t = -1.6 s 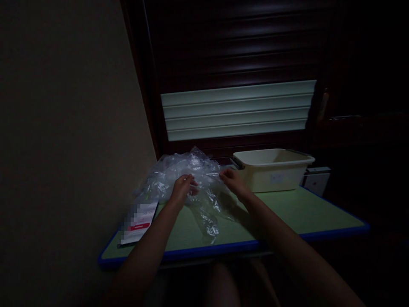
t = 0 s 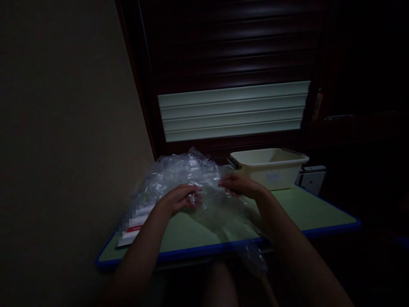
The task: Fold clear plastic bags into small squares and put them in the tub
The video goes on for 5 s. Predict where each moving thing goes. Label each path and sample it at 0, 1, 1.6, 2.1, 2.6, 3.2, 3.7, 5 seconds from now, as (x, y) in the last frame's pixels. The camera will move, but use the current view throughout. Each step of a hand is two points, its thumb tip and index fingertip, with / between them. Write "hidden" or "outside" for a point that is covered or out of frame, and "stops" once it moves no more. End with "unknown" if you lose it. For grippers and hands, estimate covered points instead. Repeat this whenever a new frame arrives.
left hand: (202, 189)/(202, 189) (203, 216)/(205, 204) (206, 220)/(208, 198) (208, 228)/(209, 197) (202, 203)/(205, 207) (201, 198)/(199, 216) (202, 216)/(209, 202) (203, 213)/(209, 204)

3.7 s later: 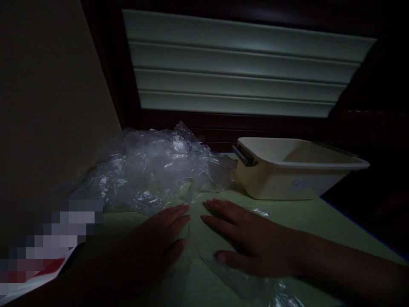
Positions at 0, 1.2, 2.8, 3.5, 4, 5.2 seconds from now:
clear plastic glove: (212, 254) (222, 255) (203, 252) (200, 244) (200, 240) (203, 239)
right hand: (217, 263)/(202, 220) (236, 303)/(202, 266) (202, 247)/(201, 251) (195, 294)/(198, 298) (197, 269)/(195, 283) (203, 253)/(194, 254)

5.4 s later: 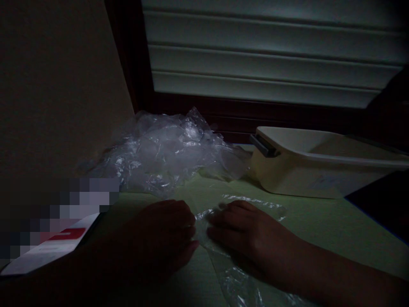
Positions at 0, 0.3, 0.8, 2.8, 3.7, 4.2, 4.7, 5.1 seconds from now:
clear plastic glove: (217, 226) (218, 227) (218, 228) (223, 230) (225, 233) (222, 232) (222, 229) (221, 224)
left hand: (194, 233)/(185, 244) (196, 237)/(185, 246) (201, 243)/(191, 247) unknown
right hand: (217, 240)/(207, 240) (224, 237)/(215, 239) (226, 234)/(206, 212) outside (255, 290)/(245, 293) (257, 291)/(223, 283) (242, 285)/(233, 288) (241, 246)/(239, 252)

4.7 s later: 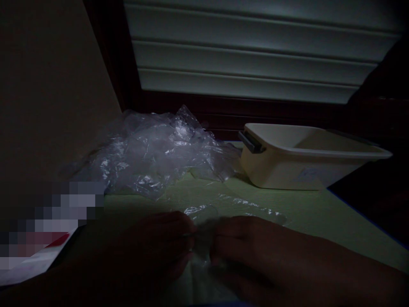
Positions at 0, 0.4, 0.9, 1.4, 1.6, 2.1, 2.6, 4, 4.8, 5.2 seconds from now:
clear plastic glove: (210, 227) (209, 222) (209, 221) (209, 219) (209, 218) (212, 228) (211, 230) (208, 228) (205, 224) (205, 224)
left hand: (192, 250)/(189, 258) (188, 247)/(189, 252) (194, 248)/(189, 258) (197, 246)/(193, 250) (191, 245)/(194, 241) (194, 262)/(203, 250) (199, 274)/(203, 257) (203, 259)/(195, 270) (197, 262)/(185, 271) (207, 270)/(195, 271)
right hand: (228, 280)/(219, 284) (228, 242)/(226, 249) (225, 235)/(215, 220) (242, 216)/(234, 208) (240, 216)/(234, 218) (223, 228)/(216, 236) (227, 263)/(224, 269) (243, 270)/(218, 273) (209, 249)/(203, 225) (213, 228)/(202, 193)

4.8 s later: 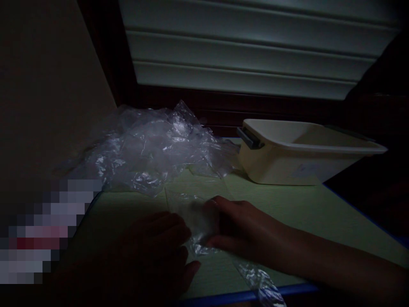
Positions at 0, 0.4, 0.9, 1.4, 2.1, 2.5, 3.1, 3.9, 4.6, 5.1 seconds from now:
left hand: (195, 258)/(183, 267) (205, 265)/(194, 266) (195, 249)/(187, 252) (200, 263)/(191, 265) (207, 270)/(196, 263) (200, 280)/(200, 267) (207, 275)/(191, 277) (203, 260)/(195, 271) (208, 279)/(189, 278) (208, 279)/(203, 266)
right hand: (208, 245)/(201, 221) (211, 224)/(200, 189) (218, 234)/(195, 231) (216, 225)/(197, 220) (213, 223)/(208, 228) (231, 268)/(223, 271) (232, 285)/(228, 300) (229, 300)/(212, 274) (215, 237)/(205, 217) (216, 224)/(206, 228)

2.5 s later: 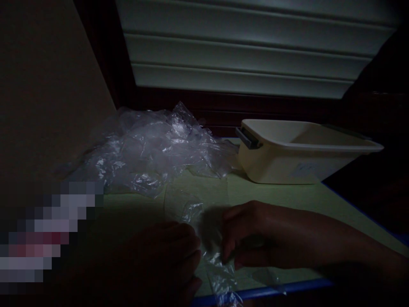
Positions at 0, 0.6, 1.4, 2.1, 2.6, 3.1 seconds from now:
left hand: (201, 279)/(201, 267) (207, 274)/(193, 276) (203, 260)/(196, 271) (209, 278)/(190, 277) (209, 278)/(204, 266) (207, 269)/(198, 268)
right hand: (232, 267)/(223, 270) (232, 284)/(229, 298) (230, 298)/(213, 274) (216, 236)/(205, 217) (217, 223)/(207, 228) (217, 229)/(203, 229)

